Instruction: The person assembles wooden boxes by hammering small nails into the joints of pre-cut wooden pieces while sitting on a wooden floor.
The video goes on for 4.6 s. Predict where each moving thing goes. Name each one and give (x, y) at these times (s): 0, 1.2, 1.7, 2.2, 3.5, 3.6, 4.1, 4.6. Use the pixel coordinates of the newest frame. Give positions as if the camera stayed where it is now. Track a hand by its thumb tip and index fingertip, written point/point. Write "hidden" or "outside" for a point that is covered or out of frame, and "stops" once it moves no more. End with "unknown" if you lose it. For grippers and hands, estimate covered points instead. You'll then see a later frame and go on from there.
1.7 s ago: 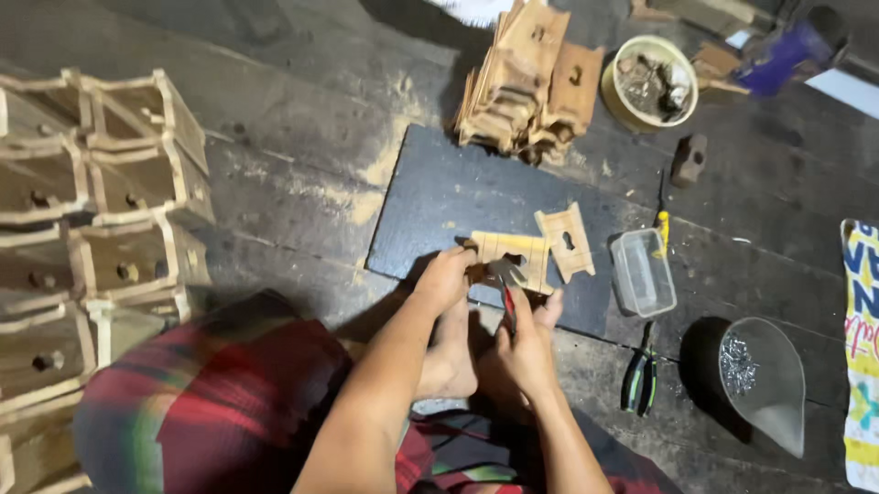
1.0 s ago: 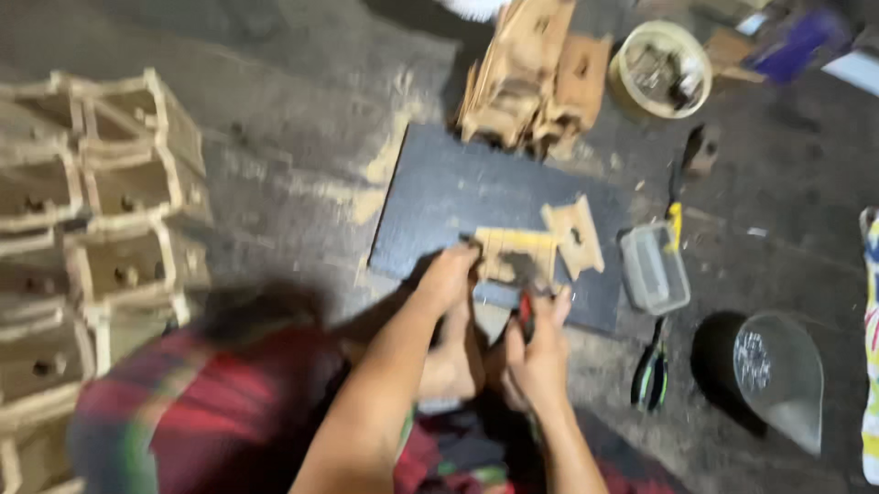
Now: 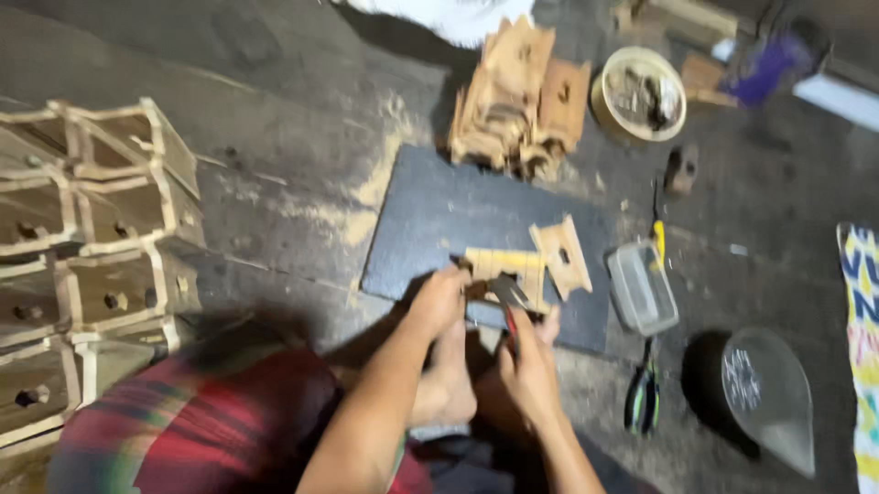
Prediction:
claw hammer with red and black handle: (510, 314) (506, 321) (502, 327) (510, 318) (575, 398) (580, 399) (571, 399) (571, 399)
left hand: (454, 292)/(469, 290) (458, 291)/(467, 286) (453, 295)/(475, 286) (455, 288)/(465, 287) (525, 314)/(533, 256) (526, 313)/(535, 256) (508, 315)/(534, 257) (509, 319)/(533, 258)
right hand: (511, 348)/(511, 307) (504, 350)/(507, 308) (502, 357)/(502, 311) (499, 337)/(505, 304) (557, 410)/(571, 387) (567, 386)/(580, 376) (540, 325)/(544, 324) (563, 333)/(571, 328)

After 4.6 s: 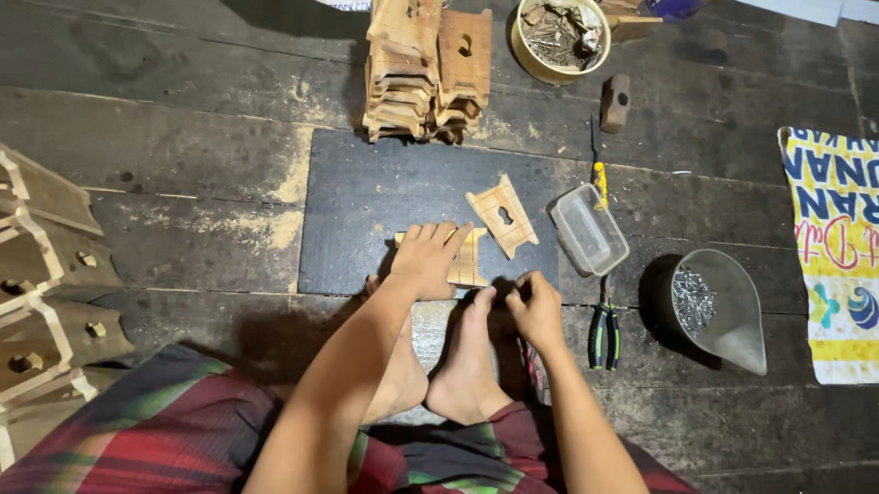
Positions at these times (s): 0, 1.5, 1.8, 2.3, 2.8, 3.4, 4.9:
claw hammer with red and black handle: (532, 360) (532, 360) (532, 360) (532, 360) (532, 360) (532, 360) (536, 319)
left hand: (453, 292)/(467, 226) (467, 293)/(470, 237) (466, 290)/(467, 243) (464, 291)/(464, 243) (521, 277)/(534, 267) (474, 253)/(497, 243) (464, 278)/(467, 260)
right hand: (513, 294)/(520, 287) (506, 290)/(501, 282) (500, 293)/(503, 283) (478, 280)/(476, 270) (514, 268)/(536, 250) (536, 303)/(555, 302) (523, 342)/(533, 298)

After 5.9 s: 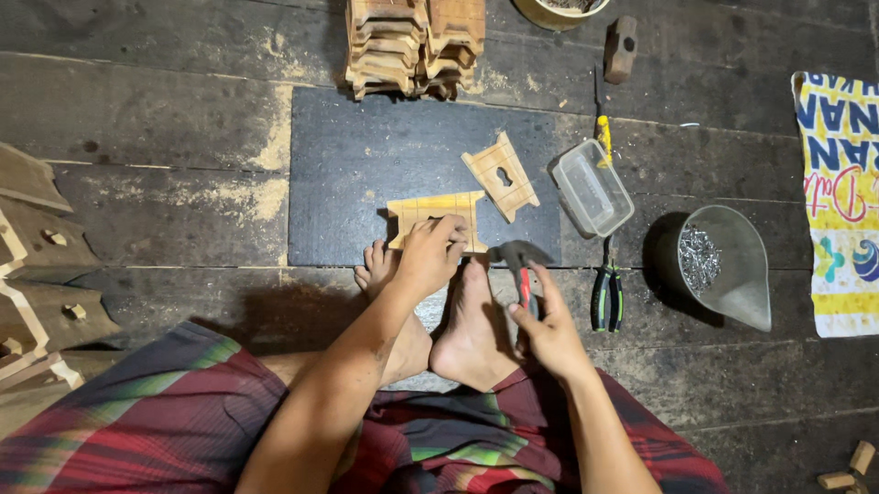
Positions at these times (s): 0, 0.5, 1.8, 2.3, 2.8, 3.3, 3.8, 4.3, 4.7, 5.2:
claw hammer with red and black handle: (525, 284) (494, 271) (512, 273) (523, 291) (521, 276) (491, 273) (511, 286) (510, 282) (489, 273) (489, 280)
left hand: (464, 247)/(465, 229) (456, 252)/(458, 221) (475, 253)/(456, 192) (471, 255)/(460, 194) (464, 256)/(465, 206) (450, 260)/(462, 210) (465, 254)/(462, 214) (448, 252)/(465, 216) (459, 250)/(460, 216) (447, 259)/(463, 215)
right hand: (516, 309)/(535, 267) (485, 295)/(496, 259) (502, 300)/(512, 264) (515, 317)/(528, 280) (511, 303)/(519, 285) (490, 301)/(490, 264) (501, 315)/(514, 281) (502, 309)/(517, 275) (484, 301)/(488, 272) (486, 311)/(485, 286)

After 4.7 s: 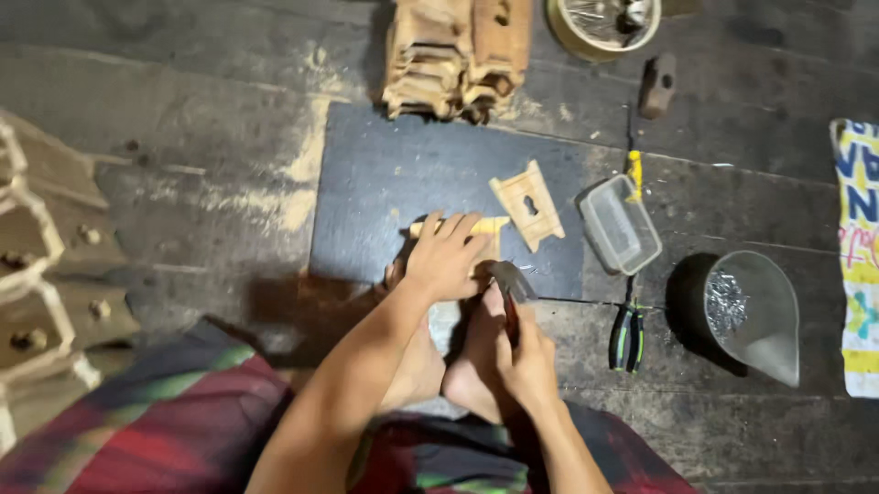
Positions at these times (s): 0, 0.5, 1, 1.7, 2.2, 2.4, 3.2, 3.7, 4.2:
claw hammer with red and black handle: (511, 303) (510, 310) (509, 312) (510, 317) (511, 319) (510, 318) (565, 351) (558, 355) (558, 355)
left hand: (481, 275)/(485, 241) (467, 282)/(487, 240) (467, 282)/(483, 247) (471, 290)/(486, 244) (462, 285)/(477, 246) (469, 280)/(483, 237) (458, 277)/(460, 206) (456, 284)/(470, 211) (450, 276)/(460, 211)
right hand: (502, 330)/(508, 300) (503, 340)/(505, 314) (508, 338)/(509, 304) (506, 344)/(510, 306) (508, 343)/(513, 309) (507, 336)/(508, 319) (562, 324)/(570, 308) (541, 280)/(549, 283) (556, 286)/(559, 279)

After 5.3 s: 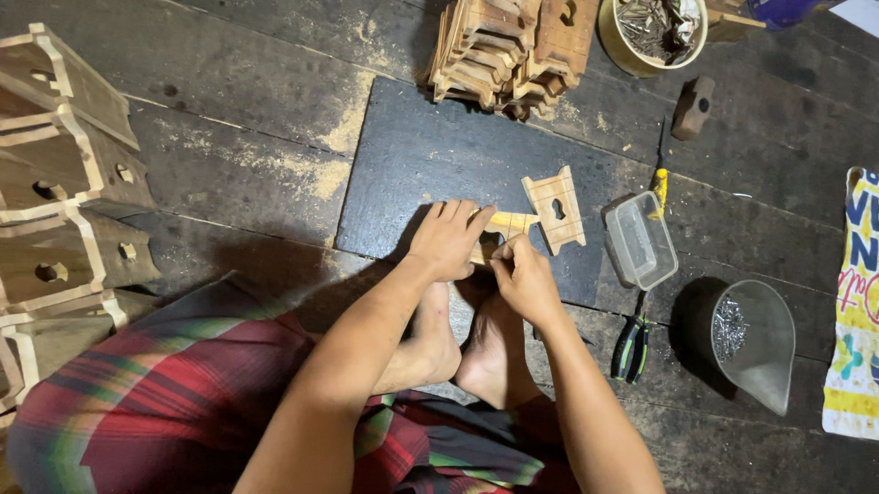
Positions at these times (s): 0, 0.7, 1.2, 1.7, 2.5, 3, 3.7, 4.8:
claw hammer with red and black handle: (560, 354) (560, 354) (560, 355) (565, 322) (518, 292) (559, 307) (533, 305) (522, 300)
left hand: (471, 267)/(490, 207) (468, 251)/(490, 209) (486, 261)/(489, 258) (486, 263)/(483, 263) (473, 258)/(482, 252) (464, 259)/(483, 209) stops
right hand: (496, 264)/(508, 258) (486, 262)/(493, 261) (543, 372)/(564, 362) (544, 348)/(572, 298) (502, 319)/(512, 277) (540, 330)/(563, 315) (514, 320)/(533, 305) (504, 327)/(522, 311)

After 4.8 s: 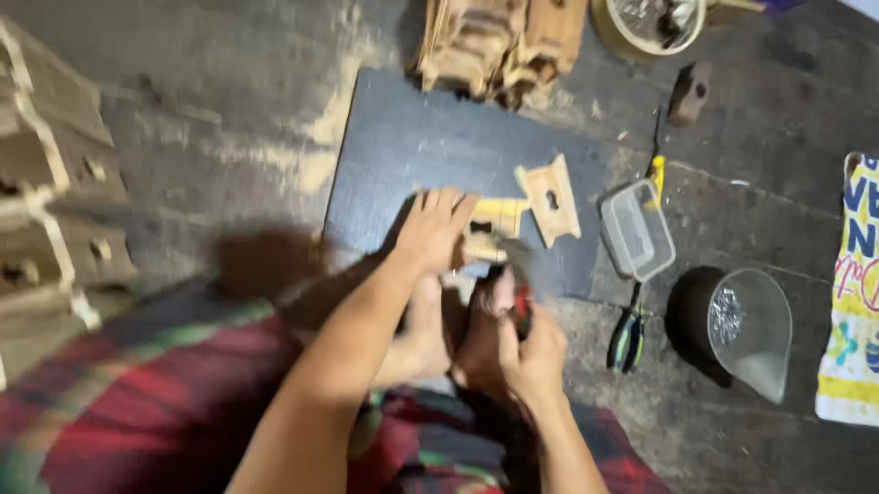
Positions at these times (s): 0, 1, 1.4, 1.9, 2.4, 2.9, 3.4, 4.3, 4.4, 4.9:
claw hammer with red and black handle: (521, 292) (502, 288) (520, 283) (524, 319) (586, 375) (582, 364) stops
partly assembled wooden box: (479, 229) (486, 238) (482, 224) (480, 234) (481, 221) (514, 247) (460, 240) (466, 248) (467, 249) (453, 250)
wooden panel with keyhole cutout: (549, 200) (549, 200) (549, 200) (549, 200) (549, 200) (549, 200) (549, 200) (549, 200) (555, 197) (479, 236)
left hand: (463, 255)/(474, 198) (468, 246)/(478, 198) (477, 256)/(478, 191) (473, 264)/(473, 194) (479, 259)/(470, 188) (483, 266)/(488, 221) (461, 224)/(476, 184) (463, 211)/(462, 215) (464, 216)/(467, 215) (487, 191)/(503, 135)
right hand: (503, 320)/(521, 303) (495, 316)/(507, 285) (504, 318)/(512, 295) (516, 347)/(536, 311) (581, 390)/(597, 365) (496, 293)/(556, 230) (463, 288)/(483, 217) (529, 223)/(544, 202) (539, 233)/(580, 188) (495, 283)/(517, 234)

